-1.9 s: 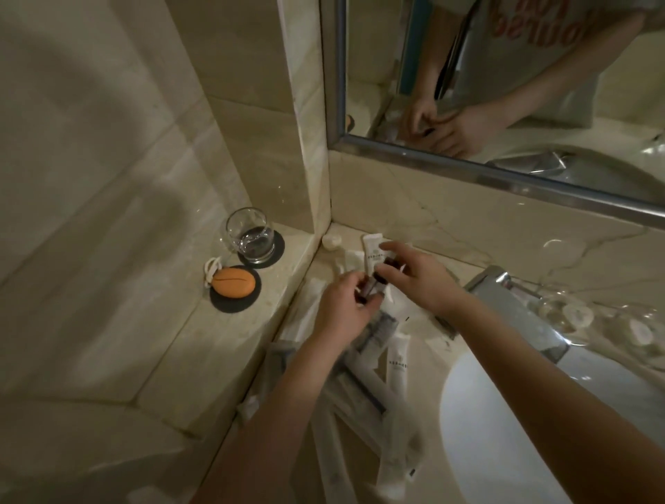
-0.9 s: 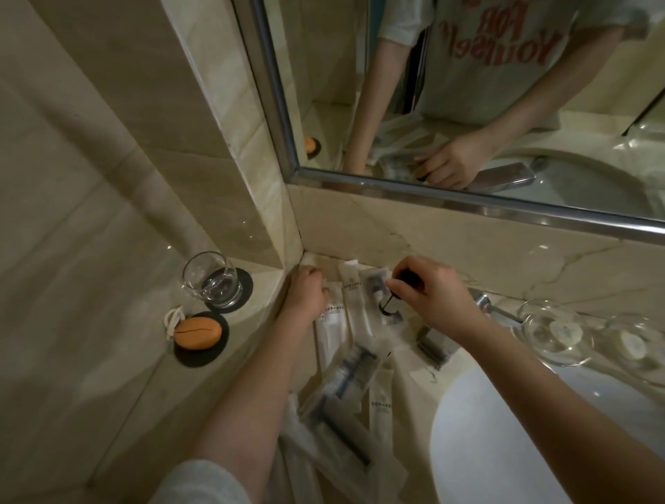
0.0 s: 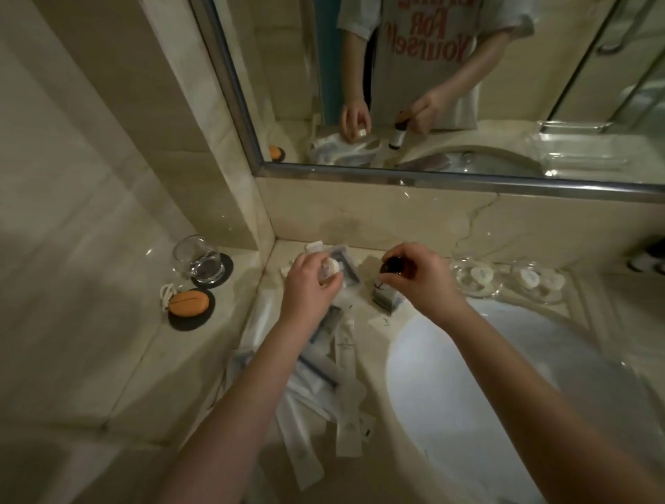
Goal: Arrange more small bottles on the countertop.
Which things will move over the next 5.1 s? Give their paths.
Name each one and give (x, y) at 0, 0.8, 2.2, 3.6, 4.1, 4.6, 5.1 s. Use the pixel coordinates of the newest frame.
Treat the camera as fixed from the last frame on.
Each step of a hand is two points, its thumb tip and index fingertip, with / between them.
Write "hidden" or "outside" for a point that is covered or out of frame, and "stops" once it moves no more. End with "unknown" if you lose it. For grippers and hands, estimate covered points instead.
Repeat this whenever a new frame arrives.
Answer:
small dark bottle with white label: (391, 270) (591, 316) (567, 288) (623, 257) stops
small round white soap: (330, 268) (513, 299) (470, 272) (462, 273) stops
left hand: (337, 271)/(327, 254) (507, 311)/(498, 281) (472, 282)/(465, 262) (577, 276)/(565, 261) (648, 247)/(629, 242) stops
right hand: (379, 277)/(383, 264) (598, 313)/(605, 301) (573, 284)/(578, 275) (638, 247)/(633, 242) outside outside/(663, 238) outside

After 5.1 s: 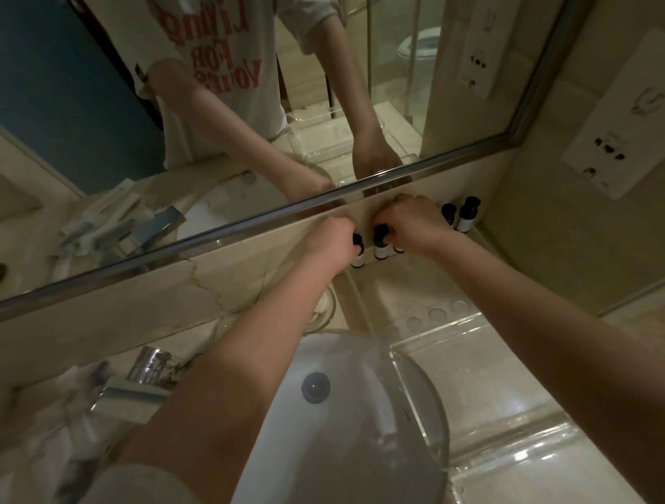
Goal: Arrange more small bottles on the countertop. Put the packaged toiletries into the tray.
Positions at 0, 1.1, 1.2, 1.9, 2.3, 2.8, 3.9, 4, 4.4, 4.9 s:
razor kit in frosted packet: hidden outside outside outside outside outside outside outside outside (231, 480)
razor kit in frosted packet: (73, 491) (73, 491) (73, 491) (73, 491) (73, 491) (73, 491) outside outside (170, 489) (366, 438)
left hand: (358, 242)/(350, 238) (178, 458)/(162, 444) outside/(122, 487) outside outside outside outside outside outside (250, 434)/(240, 440)
right hand: (381, 231)/(374, 229) (210, 466)/(212, 416) outside/(177, 458) outside outside outside outside/(6, 501) outside outside/(170, 473) (368, 427)/(353, 427)

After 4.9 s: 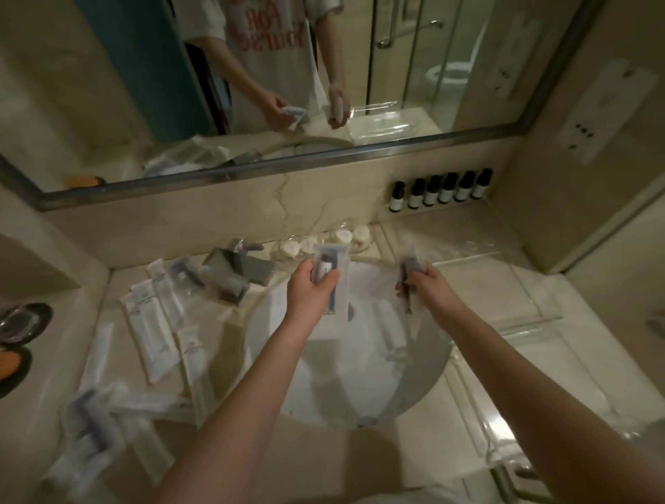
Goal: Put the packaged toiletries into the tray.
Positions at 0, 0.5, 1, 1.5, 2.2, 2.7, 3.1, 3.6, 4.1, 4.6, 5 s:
razor kit in frosted packet: (330, 283) (400, 244) (423, 245) (424, 249) (454, 238) (464, 235) (467, 232) (467, 227) stops
razor kit in frosted packet: (409, 285) (472, 232) (456, 233) (460, 228) (487, 222) (493, 219) (496, 215) (502, 226) stops
razor kit in frosted packet: (88, 421) (88, 421) (88, 421) (88, 421) (88, 421) (88, 421) (88, 421) (88, 421) (88, 421) (92, 405) (104, 409)
left hand: (336, 270)/(329, 273) (404, 227)/(397, 233) (423, 231)/(418, 233) (421, 237)/(411, 241) (453, 235)/(435, 223) (469, 240)/(455, 225) (472, 236)/(458, 228) (416, 246)/(400, 226) (284, 318)/(268, 301) (125, 408)/(102, 413) (104, 422)/(81, 432)
right hand: (410, 282)/(401, 279) (460, 234)/(463, 226) (440, 226)/(450, 213) (455, 232)/(463, 214) (484, 239)/(480, 222) (489, 229)/(486, 221) (495, 222)/(488, 214) (446, 255)/(448, 237) (317, 315)/(314, 296) (189, 369)/(183, 347) (170, 371)/(165, 349)

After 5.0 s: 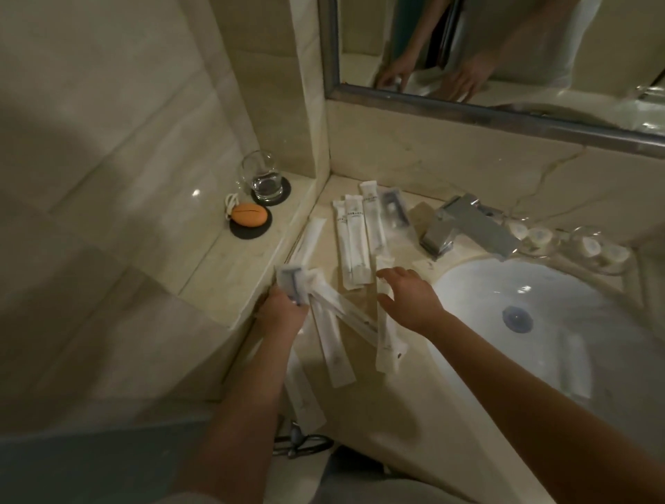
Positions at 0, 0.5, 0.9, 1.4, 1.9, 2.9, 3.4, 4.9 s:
razor kit in frosted packet: (292, 287) (309, 231) (326, 204) (341, 207) (431, 267) outside outside outside
razor kit in frosted packet: (396, 213) (393, 208) (392, 211) (397, 193) (480, 275) outside outside outside
left hand: (307, 301)/(286, 297) (321, 236)/(313, 236) (335, 213)/(328, 214) (349, 213)/(339, 215) (434, 269)/(420, 271) outside outside outside
right hand: (379, 293)/(377, 270) (383, 233)/(391, 210) (388, 214)/(397, 202) (396, 208)/(398, 207) (482, 287)/(481, 280) outside outside outside

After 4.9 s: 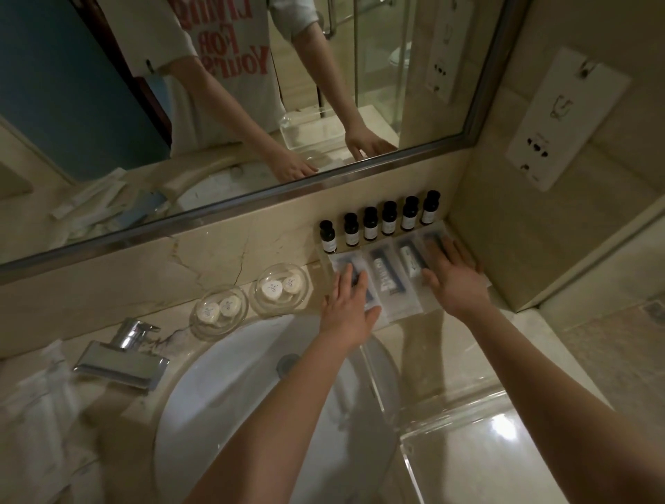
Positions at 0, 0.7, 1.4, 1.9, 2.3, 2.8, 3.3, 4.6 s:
long white toiletry packet: outside outside outside outside outside outside outside (289, 405)
long white toiletry packet: outside outside outside outside outside outside (76, 487) (365, 381)
left hand: (376, 303)/(361, 268) (234, 427)/(225, 400) outside outside outside outside outside (319, 383)/(319, 382)
right hand: (424, 268)/(429, 238) (288, 425)/(282, 388) outside outside outside outside outside (365, 404)/(357, 361)

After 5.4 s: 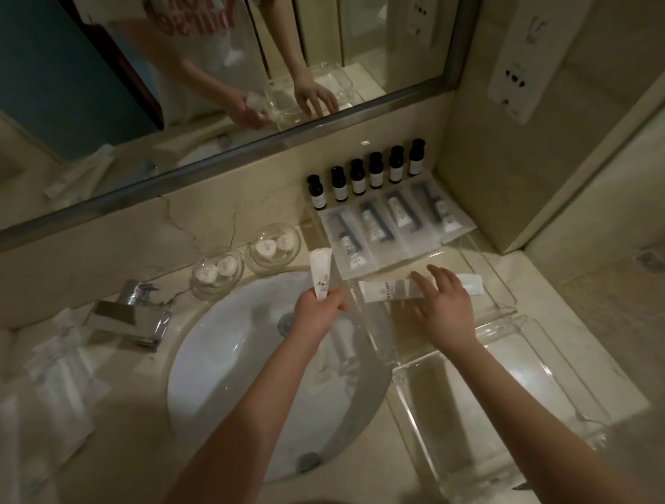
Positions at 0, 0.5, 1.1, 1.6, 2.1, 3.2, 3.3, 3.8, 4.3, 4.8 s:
long white toiletry packet: (322, 307) (312, 308) (337, 276) (396, 296) (419, 304) (414, 285) (414, 285) (414, 285) (414, 285) hidden
long white toiletry packet: (418, 288) (408, 274) (410, 270) (410, 270) (410, 270) (410, 270) (410, 270) (410, 270) (410, 270) hidden
left hand: (339, 290)/(344, 296) (334, 287)/(336, 294) (331, 240)/(354, 251) (357, 297)/(353, 295) (380, 305)/(378, 303) (373, 336)/(367, 314) (361, 329)/(352, 312) (198, 408)/(185, 386) outside outside
right hand: (413, 307)/(416, 278) (407, 296)/(400, 276) (362, 298)/(370, 314) (433, 286)/(442, 280) (459, 291)/(464, 278) (433, 309)/(432, 283) (416, 312)/(416, 280) (265, 383)/(263, 353) outside outside/(34, 503)

